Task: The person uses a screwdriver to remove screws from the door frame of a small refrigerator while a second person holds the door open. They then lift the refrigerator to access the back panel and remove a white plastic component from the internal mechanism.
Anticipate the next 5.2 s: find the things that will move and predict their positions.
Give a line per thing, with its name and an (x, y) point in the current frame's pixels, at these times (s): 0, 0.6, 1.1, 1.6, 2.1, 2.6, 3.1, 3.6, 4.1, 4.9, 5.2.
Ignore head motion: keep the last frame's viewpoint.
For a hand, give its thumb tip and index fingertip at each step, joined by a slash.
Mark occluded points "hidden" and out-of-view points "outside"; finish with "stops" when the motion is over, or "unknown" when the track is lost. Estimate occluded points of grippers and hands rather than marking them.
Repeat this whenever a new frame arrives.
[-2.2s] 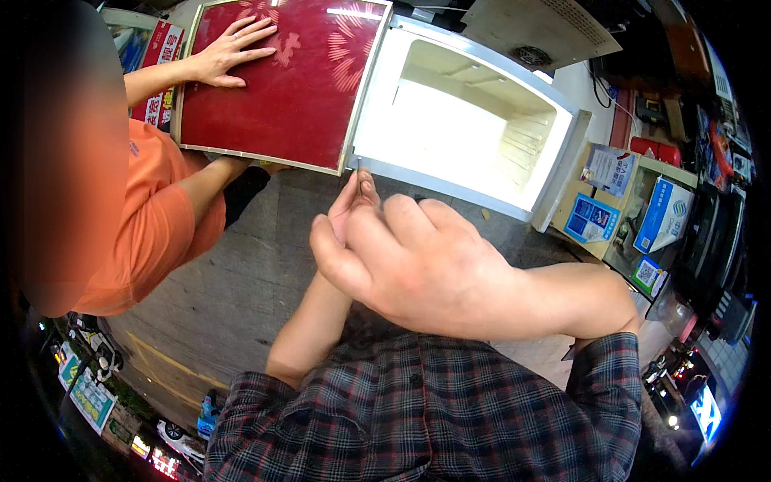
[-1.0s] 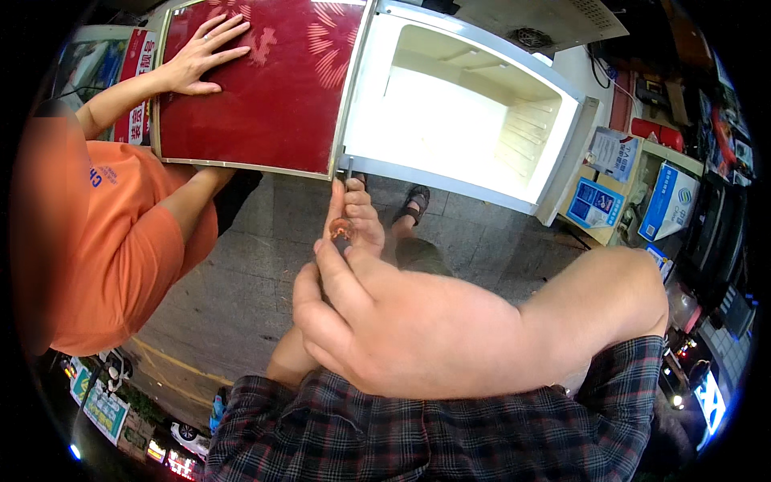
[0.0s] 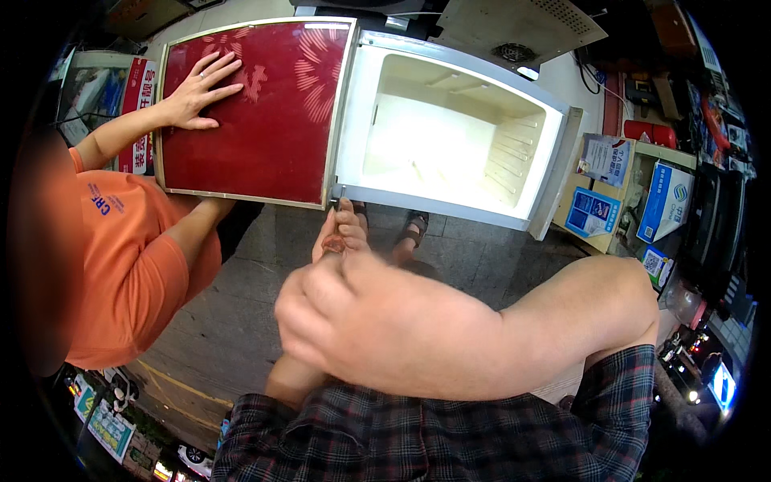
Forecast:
screwdriver with black and orange handle: (334, 243) (334, 241) (335, 250) (332, 251) (324, 250) (323, 248) (324, 244) (322, 243) (323, 249) (337, 311) (355, 305)
left hand: (328, 215)/(346, 200) (331, 216)/(345, 198) (332, 219)/(345, 199) (329, 217)/(343, 202) (324, 214)/(335, 207) (325, 204)/(335, 200) (327, 202)/(337, 199) (322, 197)/(332, 194) (323, 219)/(333, 218) (320, 273)/(328, 273) (343, 262)/(353, 261)
right hand: (339, 312)/(321, 281) (335, 310)/(327, 281) (337, 317)/(312, 280) (336, 320)/(331, 295) (326, 329)/(309, 296) (332, 331)/(309, 301) (326, 327)/(303, 289) (329, 327)/(303, 298) (332, 354)/(298, 310) (384, 94)/(400, 96) (393, 156)/(400, 132)

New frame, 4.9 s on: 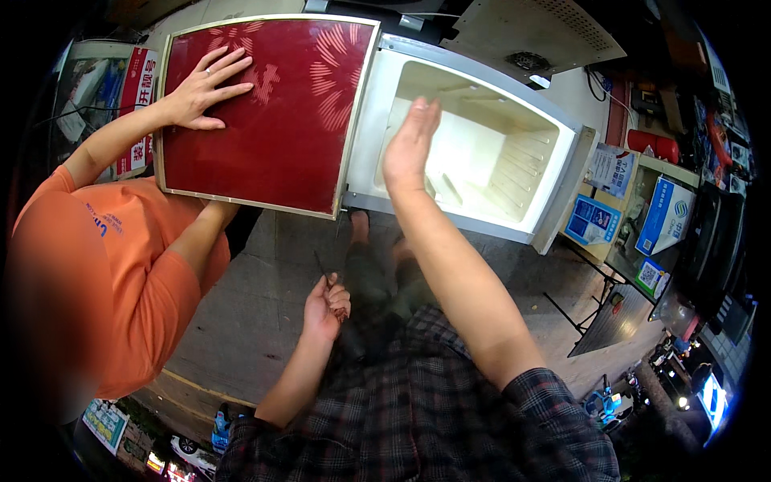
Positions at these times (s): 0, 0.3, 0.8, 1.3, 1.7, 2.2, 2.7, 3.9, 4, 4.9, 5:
screwdriver with black and orange handle: (340, 315) (360, 310) (528, 346) (644, 305) hidden (638, 117) (515, 285) (594, 350) (591, 350) (567, 336) (569, 331)
small metal screw: hidden hidden hidden hidden hidden hidden hidden (499, 262) (499, 262) (470, 247) (469, 246)
left hand: (323, 276)/(332, 276) (348, 266)/(358, 266) (478, 265)/(492, 273) (453, 259)/(451, 255) (304, 296)/(303, 293) (325, 289)/(321, 284) (486, 257)/(494, 265) (496, 251)/(498, 257) (496, 251)/(498, 257) (461, 238)/(467, 246) (459, 236)/(465, 243)
right hand: (401, 100)/(414, 101) (410, 169)/(416, 142) (511, 366)/(534, 354) (671, 285)/(672, 275) unknown

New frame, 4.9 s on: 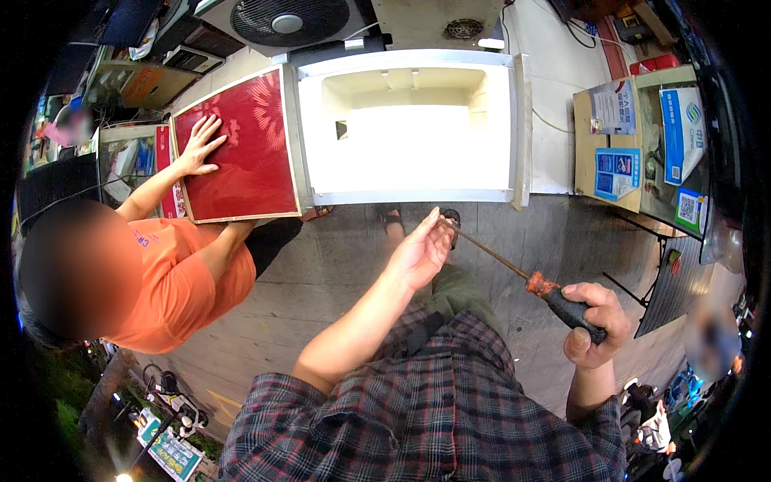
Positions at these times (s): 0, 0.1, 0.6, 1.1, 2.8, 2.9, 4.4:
screwdriver with black and orange handle: (540, 284) (539, 277) (529, 267) (538, 277) (539, 238) stops
small metal screw: (442, 218) (439, 217) (434, 210) (460, 212) hidden hidden hidden
left hand: (431, 212)/(439, 218) (425, 209)/(433, 215) (422, 201)/(430, 207) (453, 201)/(459, 208) (507, 204)/(523, 208) (506, 203)/(520, 207) (512, 207)/(526, 216)
right hand: (569, 333)/(591, 313) (572, 318)/(592, 300) (551, 308)/(575, 292) (546, 325)/(570, 309) (558, 297)/(557, 253) (561, 297)/(557, 256) (559, 289)/(556, 246)

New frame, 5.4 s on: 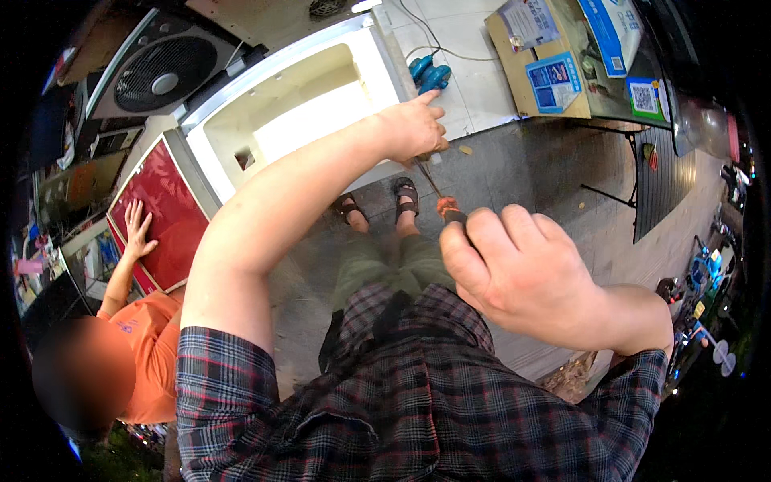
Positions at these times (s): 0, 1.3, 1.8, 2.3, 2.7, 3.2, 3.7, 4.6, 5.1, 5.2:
left hand: (405, 166)/(438, 148) (402, 160)/(432, 151) (410, 155)/(430, 148) (379, 198)/(391, 169) (372, 259)/(366, 240) (352, 264)/(343, 254) (364, 249)/(357, 241) (322, 277)/(325, 278) (326, 317)/(332, 316) (328, 312)/(333, 313)
right hand: (471, 256)/(462, 232) (458, 262)/(461, 216) (470, 260)/(467, 223) (478, 259)/(461, 229) (483, 262)/(461, 225) (488, 250)/(465, 211) (473, 257)/(449, 228) outside unknown

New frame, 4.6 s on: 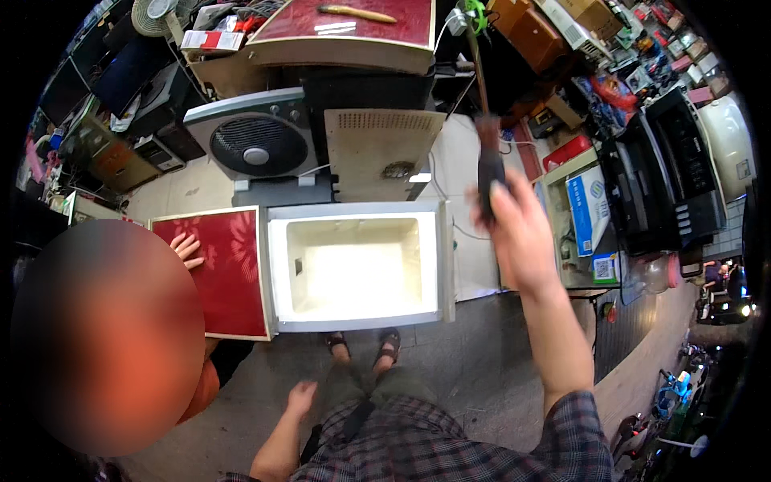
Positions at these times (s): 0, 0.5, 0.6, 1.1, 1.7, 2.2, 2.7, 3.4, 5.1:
screwdriver with black and orange handle: (488, 130) (468, 16) hidden hidden hidden hidden hidden hidden hidden
small refrigerator with red door: (295, 270) (295, 270) (295, 270) (300, 272) (302, 286) (300, 291) (303, 291) (298, 277) (322, 282)
left hand: (315, 384)/(315, 386) (302, 419)/(306, 421) (307, 416)/(310, 418) (216, 329)/(239, 316) (211, 329)/(225, 319) (209, 332)/(221, 322) (210, 336)/(227, 326) (225, 342)/(244, 322) (236, 308)/(247, 313)
right hand: (494, 191)/(483, 168) (455, 14)/(462, 6) (450, 9)/(460, 3) (474, 191)/(477, 195) (430, 197)/(430, 215) (427, 216)/(441, 229) (452, 227)/(470, 242) (484, 253)/(486, 254) (486, 273)/(501, 268)

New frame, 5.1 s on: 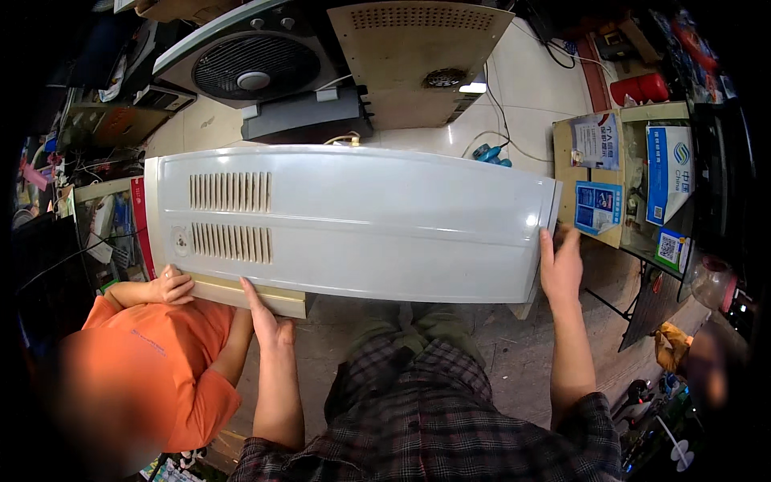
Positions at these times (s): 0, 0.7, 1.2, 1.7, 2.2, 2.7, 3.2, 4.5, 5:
small refrigerator with red door: (343, 225) (327, 233) (317, 246) (319, 221) (315, 219) (318, 220) (291, 231) (286, 244) (284, 232)
left hand: (241, 279)/(260, 273) (242, 289)/(266, 283) (244, 324)/(270, 299) (280, 257)/(293, 243) (300, 243)/(311, 235) (306, 262)/(315, 258) (299, 313)/(282, 305) (294, 289)/(281, 272) (297, 292)/(283, 275)
right hand: (546, 232)/(564, 225) (353, 206)/(391, 171) (352, 331)/(378, 305) (349, 333)/(350, 319) (367, 321)/(360, 304) (358, 319)/(363, 306) (352, 319)/(359, 299) (325, 274)/(318, 275) (335, 282)/(327, 271)

